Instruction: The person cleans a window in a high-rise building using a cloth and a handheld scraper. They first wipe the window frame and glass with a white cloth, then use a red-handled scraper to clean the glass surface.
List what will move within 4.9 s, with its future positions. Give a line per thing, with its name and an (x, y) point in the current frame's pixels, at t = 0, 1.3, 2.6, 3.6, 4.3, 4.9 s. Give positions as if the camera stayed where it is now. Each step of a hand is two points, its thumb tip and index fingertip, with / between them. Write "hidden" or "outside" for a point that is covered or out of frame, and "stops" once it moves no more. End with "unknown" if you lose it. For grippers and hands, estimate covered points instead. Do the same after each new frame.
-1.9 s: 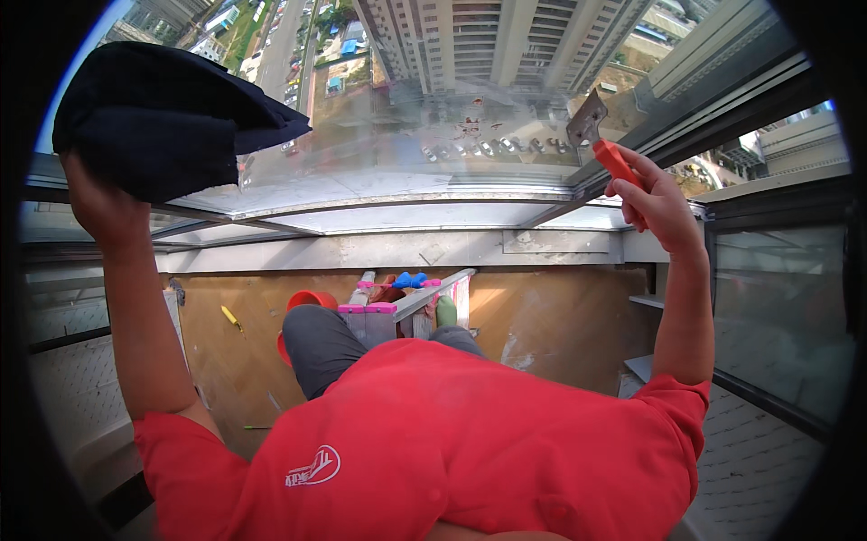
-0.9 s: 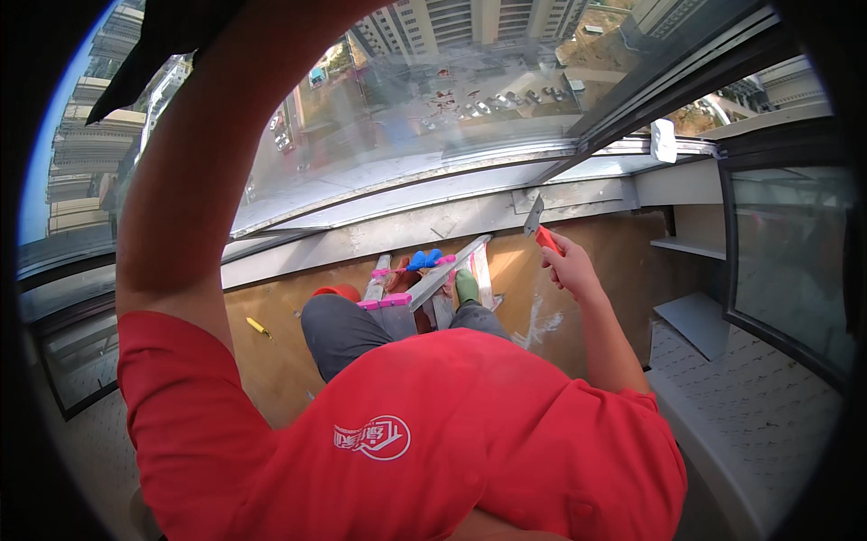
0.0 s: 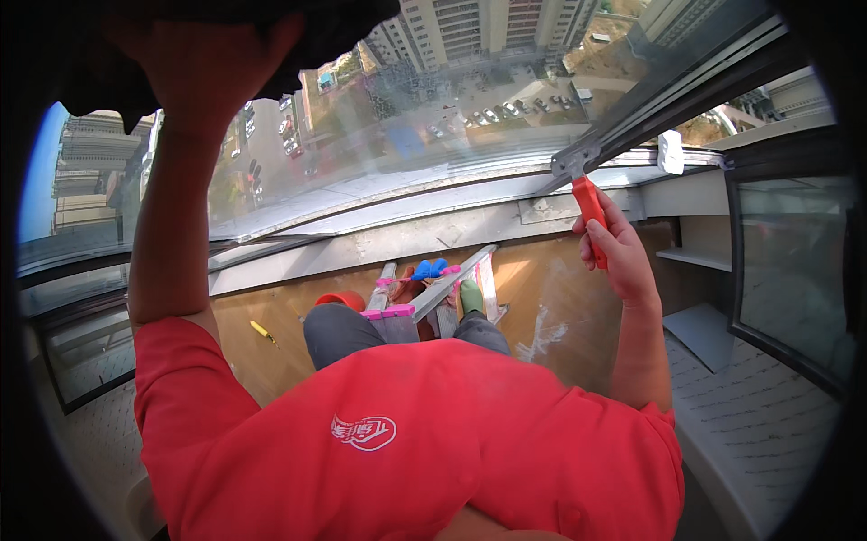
dark navy cloth: (224, 34) (183, 286) (177, 362) (196, 345) (172, 371) (166, 355)
red-handled scraper: (584, 192) (361, 157) (197, 183) (593, 53) (552, 130) (412, 15)
left hand: (300, 53)/(285, 32) (155, 311)/(149, 286) (158, 384)/(147, 361) (146, 375)/(140, 349) (144, 382)/(135, 360) (145, 374)/(134, 352)
right hand: (589, 224)/(584, 190) (386, 169)/(379, 146) (220, 193)/(221, 168) (612, 91)/(590, 70) (567, 143)/(563, 127) (481, 33)/(439, 3)

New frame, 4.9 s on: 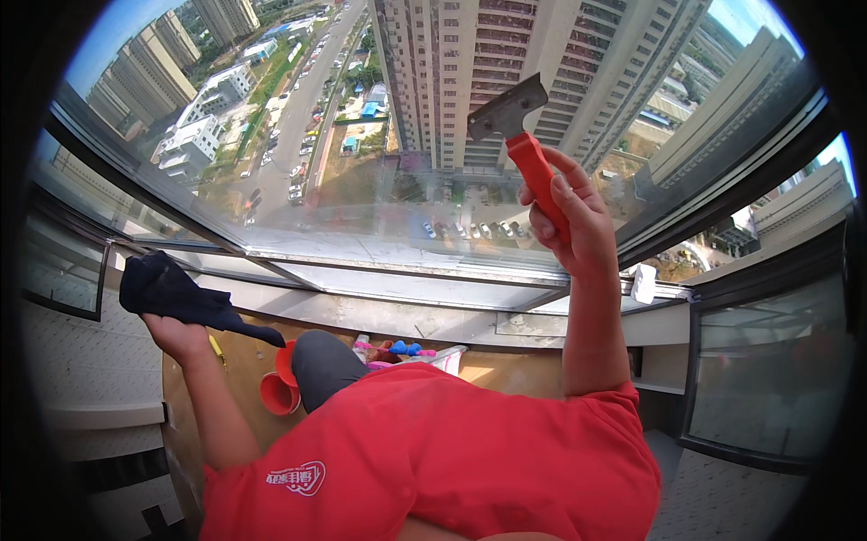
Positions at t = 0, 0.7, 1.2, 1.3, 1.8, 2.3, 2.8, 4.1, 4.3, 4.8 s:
dark navy cloth: (176, 295) (148, 366) (190, 299) (181, 288) (194, 346) (199, 330) (192, 313) (205, 185) (238, 229) (116, 113)
red-handled scraper: (524, 149) (369, 192) (416, 202) (382, 201) (344, 190) (232, 182) (222, 165) (416, 233) (397, 230) (375, 245)
left hand: (145, 297)/(147, 271) (134, 365)/(129, 346) (164, 301)/(161, 284) (171, 292)/(169, 275) (180, 353)/(176, 337) (183, 352)/(180, 336) (189, 322)/(190, 308) (212, 171)/(205, 177) (243, 218)/(236, 228) (91, 86)/(81, 87)
right hand: (556, 175)/(538, 147) (384, 206)/(381, 194) (420, 211)/(419, 196) (386, 211)/(388, 196) (344, 200)/(351, 185) (238, 184)/(245, 174) (229, 168)/(238, 157) (417, 241)/(425, 234) (398, 239)/(407, 230) (381, 262)/(383, 244)

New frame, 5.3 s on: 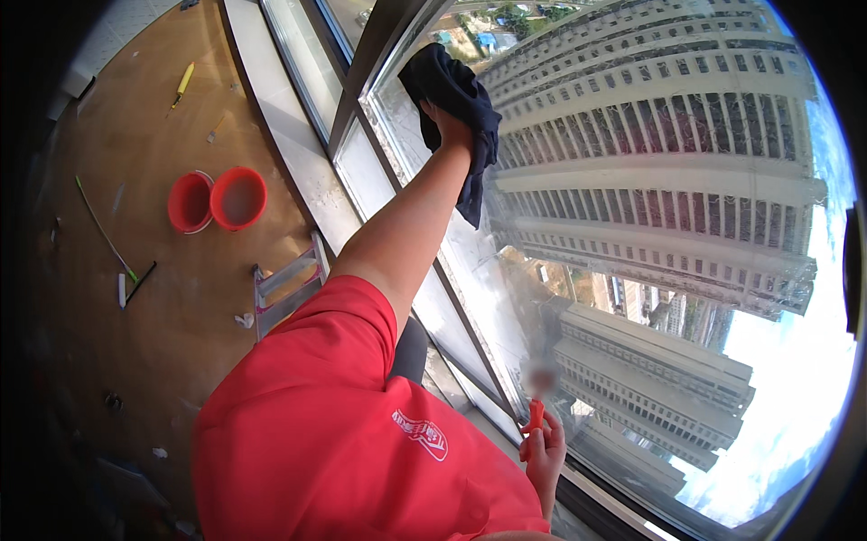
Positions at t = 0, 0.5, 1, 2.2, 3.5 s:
dark navy cloth: (454, 105) (499, 296) (404, 80) (220, 327) (233, 310)
red-handled scraper: (536, 406) (567, 410) (539, 435) (486, 215) (586, 211)
left hand: (481, 94)/(462, 74) (553, 297)/(553, 290) (446, 86)/(448, 72) (238, 319)/(231, 290) (231, 233)/(256, 253)
right hand: (535, 430)/(540, 411) (565, 431)/(571, 414) (536, 454)/(543, 438) (469, 232)/(468, 235) (571, 232)/(557, 224)

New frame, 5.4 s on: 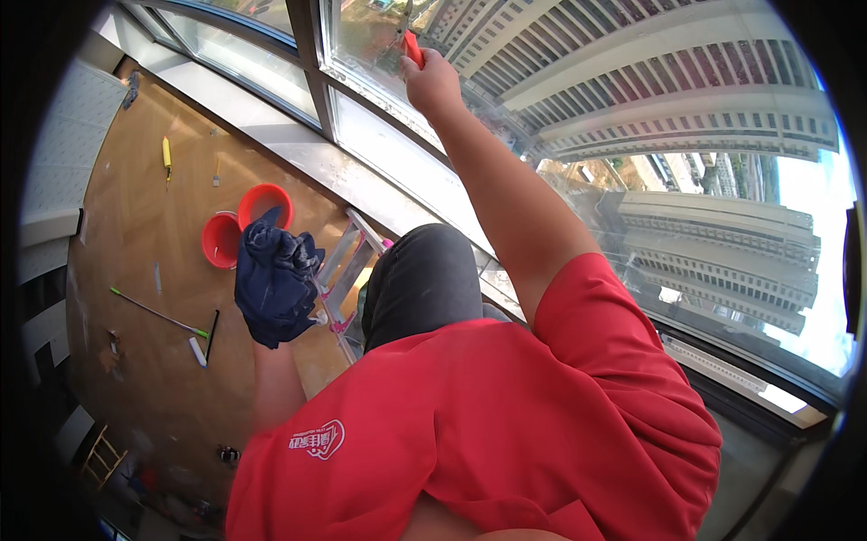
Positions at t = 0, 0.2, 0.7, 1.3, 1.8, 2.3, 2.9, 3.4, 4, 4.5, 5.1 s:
dark navy cloth: (276, 280) (268, 298) (295, 285) (278, 297) (289, 289) (306, 297) (282, 298) (246, 352) (374, 151) (583, 197) (725, 252)
red-handled scraper: (409, 39) (475, 121) (705, 275) (695, 268) (686, 274) (638, 261) (560, 146) outside (477, 114) (626, 129) (731, 234)
left hand: (264, 233)/(278, 225) (250, 255)/(262, 261) (293, 236)/(305, 242) (261, 249)/(277, 264) (288, 248)/(305, 225) (292, 237)/(310, 235) (276, 249)/(289, 247) (223, 324)/(222, 316) (380, 111)/(414, 110) (559, 215)/(571, 205) (753, 289)/(741, 245)
right hand: (411, 69)/(422, 64) (473, 140)/(479, 134) (701, 299)/(706, 278) (688, 285)/(694, 268) (684, 289)/(689, 273) (639, 277)/(639, 266) (558, 164)/(560, 148) outside (451, 149)/(447, 134) (590, 151)/(573, 132) (668, 264)/(711, 239)

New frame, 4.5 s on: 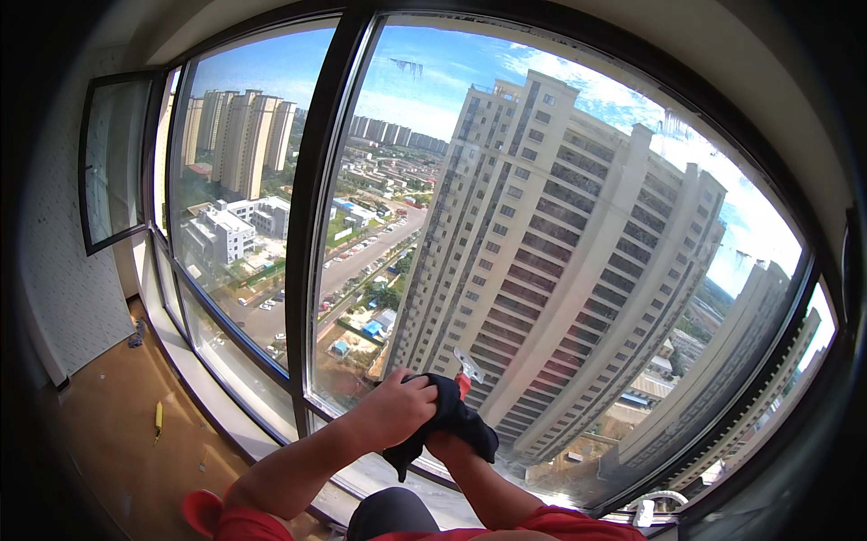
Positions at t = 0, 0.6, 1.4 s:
dark navy cloth: (444, 417) (527, 389) (561, 416)
red-handled scraper: (463, 379) (504, 377) (563, 387)
left hand: (418, 417)/(424, 413) (533, 384)/(521, 377) (563, 398)/(577, 384)
right hand: (450, 399)/(437, 394) (492, 416)/(506, 389) (605, 404)/(569, 383)

